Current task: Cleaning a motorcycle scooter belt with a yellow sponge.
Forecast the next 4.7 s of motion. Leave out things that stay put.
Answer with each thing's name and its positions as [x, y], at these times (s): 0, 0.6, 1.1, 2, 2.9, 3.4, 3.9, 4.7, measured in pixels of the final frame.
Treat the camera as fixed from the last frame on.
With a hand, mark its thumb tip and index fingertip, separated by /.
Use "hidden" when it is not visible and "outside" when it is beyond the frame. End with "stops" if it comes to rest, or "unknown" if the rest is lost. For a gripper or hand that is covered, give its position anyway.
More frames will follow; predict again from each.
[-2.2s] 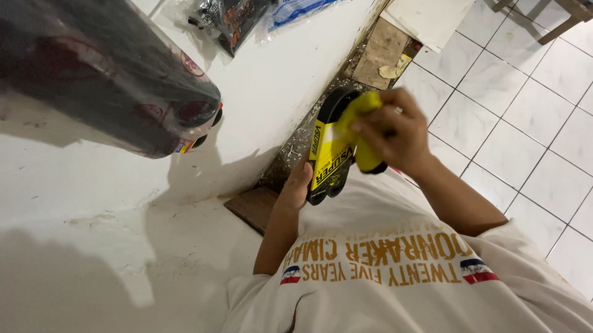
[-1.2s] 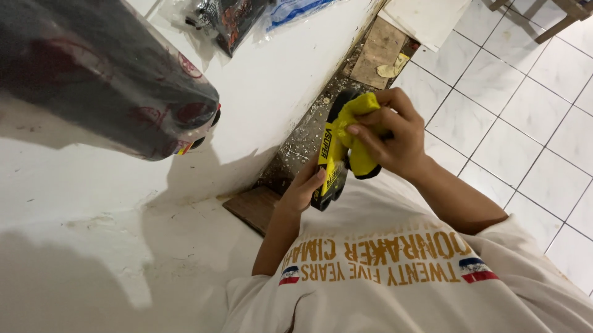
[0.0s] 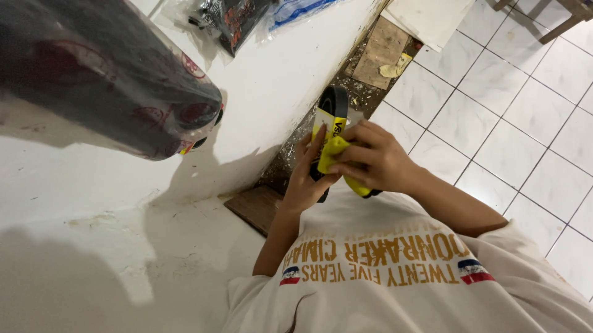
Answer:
black scooter belt in yellow sleeve: [328, 139] [331, 143] [330, 141] [339, 172] [329, 138] stops
yellow sponge cloth with black edge: [346, 165] [359, 141] [365, 145] [402, 150] [372, 154] [364, 161] [366, 149] [368, 185]
left hand: [340, 173]/[321, 129] [343, 176]/[328, 132] [344, 180]/[331, 138] [315, 208]/[344, 169] [302, 157]/[319, 139] [302, 148]/[324, 147] [328, 165]/[326, 138] [316, 152]/[325, 137]
right hand: [333, 172]/[338, 157] [347, 139]/[356, 130] [357, 142]/[372, 140] [385, 99]/[378, 112] [371, 127]/[380, 131] [356, 148]/[367, 145] [356, 134]/[366, 133] [357, 184]/[366, 178]

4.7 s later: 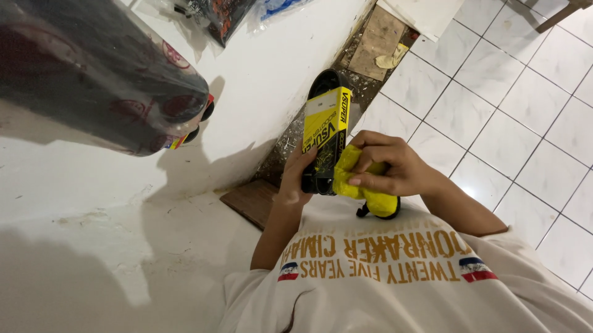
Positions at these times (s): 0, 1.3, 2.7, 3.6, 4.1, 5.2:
black scooter belt in yellow sleeve: [326, 133] [304, 126] [297, 122] [300, 119] [288, 130] [295, 123]
yellow sponge cloth with black edge: [366, 182] [358, 141] [369, 162] [378, 164] [377, 135] [381, 144]
left hand: [313, 149]/[322, 134] [301, 141]/[310, 125] [315, 144]/[303, 122] [318, 146]/[306, 126] [307, 151]/[294, 129] [307, 148]/[305, 129]
right hand: [354, 182]/[363, 176] [356, 153]/[362, 140] [359, 150]/[364, 143] [369, 154]/[374, 143] [363, 129]/[367, 118] [370, 136]/[376, 126]

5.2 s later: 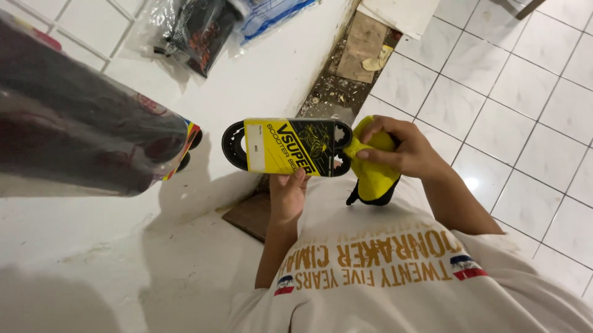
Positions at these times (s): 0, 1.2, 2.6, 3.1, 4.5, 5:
black scooter belt in yellow sleeve: [287, 146] [290, 147] [294, 147] [295, 145] [299, 154] [289, 152]
yellow sponge cloth with black edge: [373, 162] [378, 157] [379, 161] [381, 159] [392, 146] [379, 162]
left hand: [301, 170]/[298, 151] [307, 171]/[303, 152] [310, 171]/[303, 152] [310, 170]/[304, 148] [315, 181]/[309, 162] [306, 177]/[305, 160]
right hand: [362, 155]/[366, 144] [367, 158]/[369, 146] [369, 160]/[372, 148] [369, 159]/[373, 149] [386, 140]/[390, 130] [367, 162]/[370, 151]

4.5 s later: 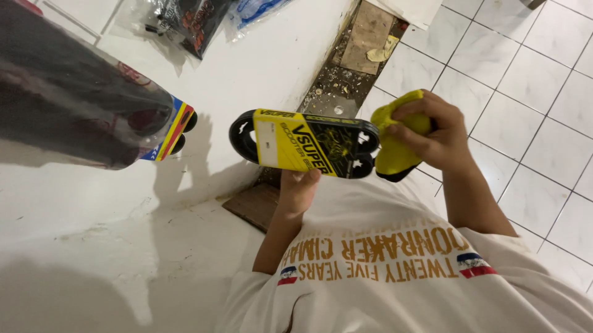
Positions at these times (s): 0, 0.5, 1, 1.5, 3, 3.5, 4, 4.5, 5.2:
black scooter belt in yellow sleeve: [303, 143] [292, 141] [286, 138] [286, 133] [286, 135] [293, 135] [295, 139] [298, 139] [304, 137]
yellow sponge cloth with black edge: [398, 135] [385, 151] [373, 146] [363, 151] [372, 143] [377, 147] [381, 144] [382, 143] [392, 142]
left hand: [319, 171]/[313, 152] [309, 167]/[308, 150] [305, 162]/[302, 141] [297, 154]/[303, 137] [305, 156]/[306, 136] [308, 156]/[312, 138] [317, 160]/[312, 140] [311, 161]/[315, 145] [310, 161]/[312, 145]
right hand: [392, 129]/[397, 119] [372, 152]/[376, 140] [368, 146]/[370, 131] [357, 153]/[361, 140] [366, 141]/[372, 129] [369, 148]/[372, 135] [369, 146]/[373, 133] [374, 144]/[379, 132] [386, 136]/[394, 126]

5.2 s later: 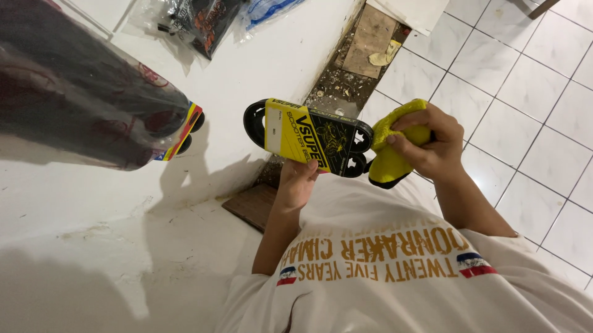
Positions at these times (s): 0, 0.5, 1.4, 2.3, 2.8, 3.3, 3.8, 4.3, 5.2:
black scooter belt in yellow sleeve: [308, 137] [327, 149] [335, 160] [330, 150] [333, 155] [346, 181] [351, 186] [345, 169] [346, 175]
yellow sponge cloth with black edge: [397, 143] [395, 149] [372, 130] [348, 190] [367, 166] [401, 154] [400, 161] [396, 141] [394, 137]
left hand: [314, 161]/[316, 145] [330, 176]/[323, 138] [312, 153]/[321, 140] [308, 147]/[319, 131] [310, 149]/[316, 135] [326, 169]/[334, 153] [330, 171]/[340, 159] [323, 158]/[333, 146] [325, 163]/[333, 149]
right hand: [391, 137]/[399, 127] [384, 146]/[387, 135] [361, 143]/[362, 130] [348, 202]/[340, 193] [363, 170]/[363, 158] [391, 128]/[388, 114] [379, 131]/[369, 121] [399, 130]/[401, 117] [390, 118]/[392, 104]

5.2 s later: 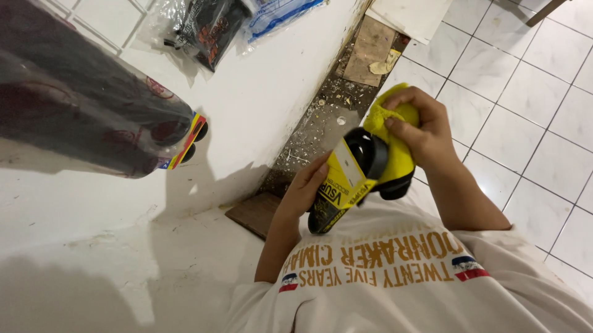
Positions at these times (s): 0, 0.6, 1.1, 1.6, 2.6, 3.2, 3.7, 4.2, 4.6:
black scooter belt in yellow sleeve: [347, 179] [352, 187] [339, 164] [348, 180] [341, 168] [351, 184] [350, 181] [333, 159] [348, 182]
yellow sponge cloth with black edge: [393, 142] [402, 158] [374, 159] [394, 148] [390, 146] [393, 146] [397, 151] [364, 157] [393, 144]
left hand: [326, 167]/[333, 154] [332, 171]/[341, 160] [317, 155]/[327, 143] [328, 168]/[339, 158] [322, 157]/[331, 148] [333, 170]/[345, 163] [332, 168]/[343, 163] [313, 152]/[322, 145] [329, 169]/[339, 162]
right hand: [389, 123]/[390, 110] [384, 131]/[376, 118] [381, 159]/[380, 143] [389, 125]/[390, 112] [389, 132]/[390, 120] [381, 127]/[380, 115] [385, 122]/[377, 112] [359, 157]/[359, 143] [379, 121]/[374, 108]

